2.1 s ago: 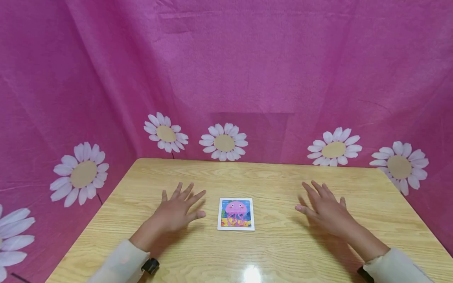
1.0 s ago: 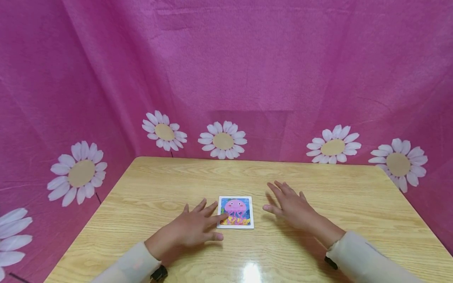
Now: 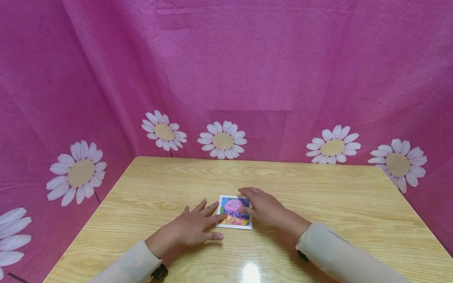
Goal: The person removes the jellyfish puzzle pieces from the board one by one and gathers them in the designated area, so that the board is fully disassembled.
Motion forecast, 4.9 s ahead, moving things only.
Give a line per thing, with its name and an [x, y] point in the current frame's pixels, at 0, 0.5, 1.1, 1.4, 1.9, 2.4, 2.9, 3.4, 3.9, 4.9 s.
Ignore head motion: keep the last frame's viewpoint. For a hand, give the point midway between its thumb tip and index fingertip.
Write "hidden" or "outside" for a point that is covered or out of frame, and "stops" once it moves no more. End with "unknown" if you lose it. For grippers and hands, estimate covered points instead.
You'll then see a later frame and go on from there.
right hand: [241, 197] [233, 198] [229, 198] [229, 198] [229, 200] [229, 200] [231, 198] [232, 198] [228, 195] [231, 193]

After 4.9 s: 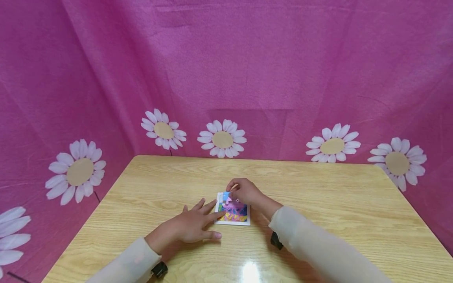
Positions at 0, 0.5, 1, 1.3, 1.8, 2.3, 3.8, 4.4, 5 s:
blue and pink corner puzzle piece: [227, 197] [235, 194] [246, 194] [252, 195] [257, 195] [258, 197] [257, 199] hidden hidden
right hand: [231, 192] [240, 190] [250, 189] [255, 190] [260, 191] [259, 192] [254, 189] [241, 193] [238, 198]

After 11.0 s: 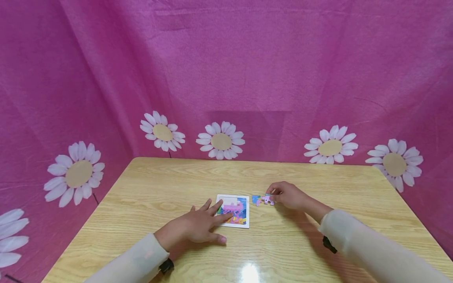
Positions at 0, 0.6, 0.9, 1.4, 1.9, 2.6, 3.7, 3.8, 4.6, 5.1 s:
right hand: [269, 195] [272, 194] [271, 195] [271, 194] [265, 192] [247, 197] [242, 203] [242, 203] [241, 197] [243, 194]

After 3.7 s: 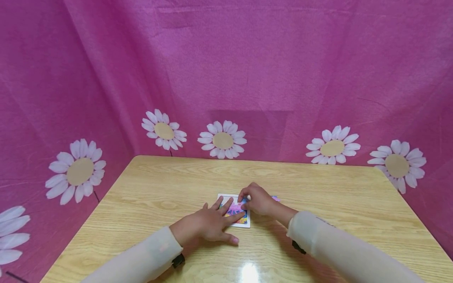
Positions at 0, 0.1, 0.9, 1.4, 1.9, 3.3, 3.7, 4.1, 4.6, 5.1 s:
blue and pink corner puzzle piece: [243, 201] [243, 200] [242, 199] [244, 198] [253, 197] [289, 199] stops
right hand: [243, 202] [244, 203] [243, 197] [244, 194] [254, 193] [286, 196] stops

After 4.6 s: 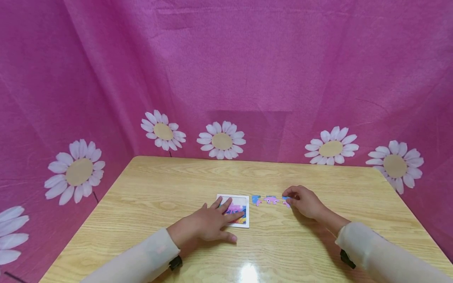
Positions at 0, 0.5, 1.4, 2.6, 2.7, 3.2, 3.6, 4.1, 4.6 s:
right hand: [285, 197] [285, 196] [277, 191] [240, 197] [237, 199] [228, 205] stops

